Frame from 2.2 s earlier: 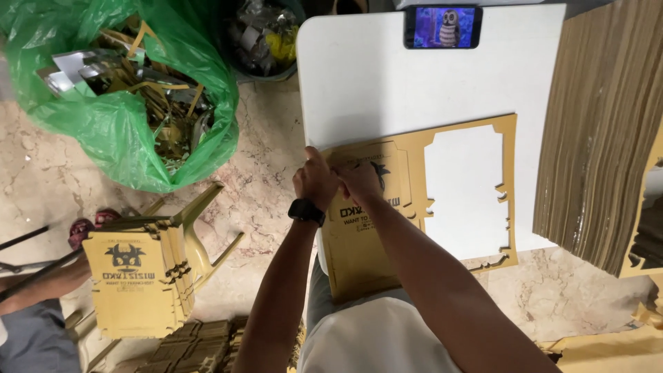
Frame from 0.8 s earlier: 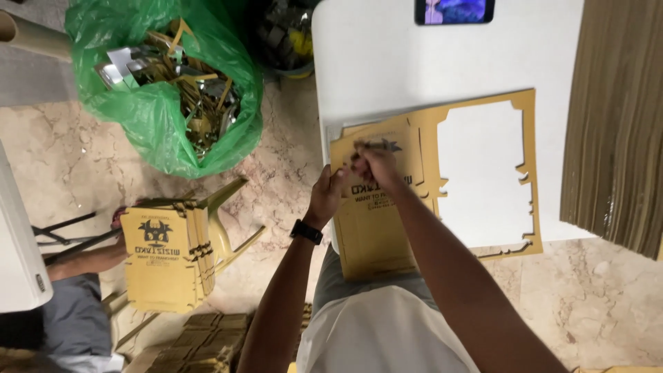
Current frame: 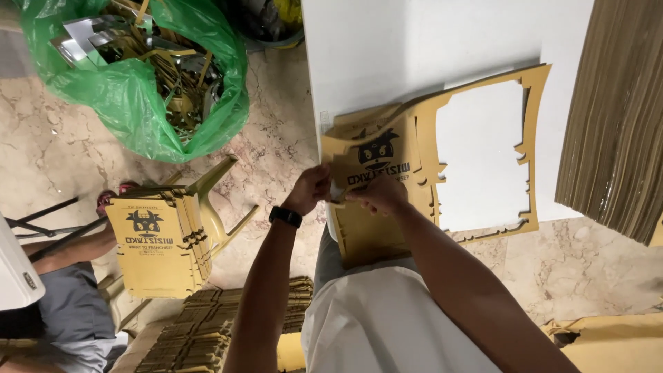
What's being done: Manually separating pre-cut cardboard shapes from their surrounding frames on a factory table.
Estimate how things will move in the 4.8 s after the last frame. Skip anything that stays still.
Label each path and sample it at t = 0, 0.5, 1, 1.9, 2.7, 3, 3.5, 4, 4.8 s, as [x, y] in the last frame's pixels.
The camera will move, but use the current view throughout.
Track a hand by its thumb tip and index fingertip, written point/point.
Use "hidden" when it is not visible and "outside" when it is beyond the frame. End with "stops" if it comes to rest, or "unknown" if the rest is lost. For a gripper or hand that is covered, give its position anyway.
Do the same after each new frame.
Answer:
die-cut cardboard frame: [428, 171] [430, 168] [438, 168] [434, 168] [437, 147] [436, 159] [436, 159] [431, 161] [428, 167]
left hand: [330, 167]/[323, 177] [366, 195]/[354, 194] [355, 238]/[338, 221] [346, 218]/[336, 219] [343, 252]/[333, 255] [380, 246]/[375, 243] [380, 247]/[374, 248] [397, 253]/[394, 254] [375, 256]/[363, 260]
right hand: [346, 196]/[361, 206] [357, 195]/[364, 206] [346, 195]/[364, 205] [359, 229]/[361, 220] [351, 229]/[372, 234] [359, 240]/[376, 239] [395, 255]/[413, 250] [392, 253]/[406, 251] [363, 253]/[383, 253]

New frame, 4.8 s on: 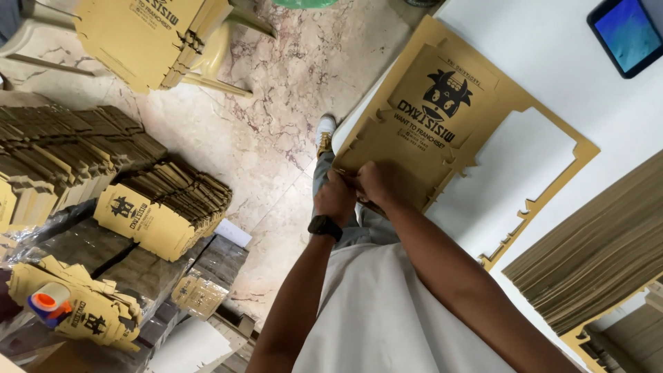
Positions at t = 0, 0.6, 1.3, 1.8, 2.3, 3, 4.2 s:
die-cut cardboard frame: [468, 153] [467, 162] [463, 162] [465, 159] [462, 160] [454, 161] [452, 164]
printed cardboard box cutout: [416, 137] [414, 138] [411, 137] [412, 133] [394, 139] [418, 135] [426, 147]
left hand: [353, 190]/[340, 185] [334, 185]/[333, 178] [345, 180]/[333, 187] [343, 177]/[334, 184] [351, 183]/[337, 189] [397, 216]/[449, 178] [423, 232]/[452, 181]
right hand: [345, 180]/[362, 193] [343, 157]/[358, 178] [360, 175]/[364, 179] [363, 168]/[362, 179] [344, 186]/[346, 191] [398, 213]/[377, 213] [414, 229]/[398, 233]

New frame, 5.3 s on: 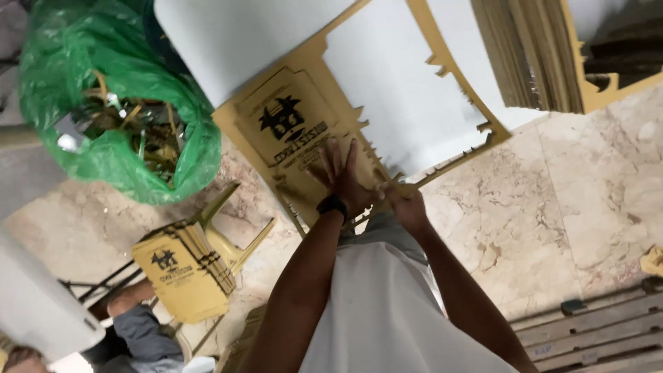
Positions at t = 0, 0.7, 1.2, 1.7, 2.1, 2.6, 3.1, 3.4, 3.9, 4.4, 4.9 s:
die-cut cardboard frame: [354, 119] [351, 122] [347, 119] [340, 124] [351, 113] [320, 135] [284, 172] [298, 156] [294, 195] [286, 186] [223, 183]
left hand: [380, 193]/[353, 141] [281, 181]/[272, 166] [268, 189]/[267, 167] [247, 174]/[257, 141] [247, 206]/[258, 185] [225, 228]/[238, 196] [163, 286]/[174, 233] [116, 339]/[98, 290] [132, 328]/[115, 277] [128, 345]/[115, 294] outside
right hand: [387, 189]/[386, 199] [385, 179]/[388, 195] [420, 177]/[429, 178] [436, 87]/[420, 58] [444, 80]/[436, 66] [439, 98]/[428, 73] [450, 111]/[434, 79] [475, 98]/[466, 65] [495, 108]/[479, 76] [502, 108]/[481, 76] [410, 151]/[410, 125]

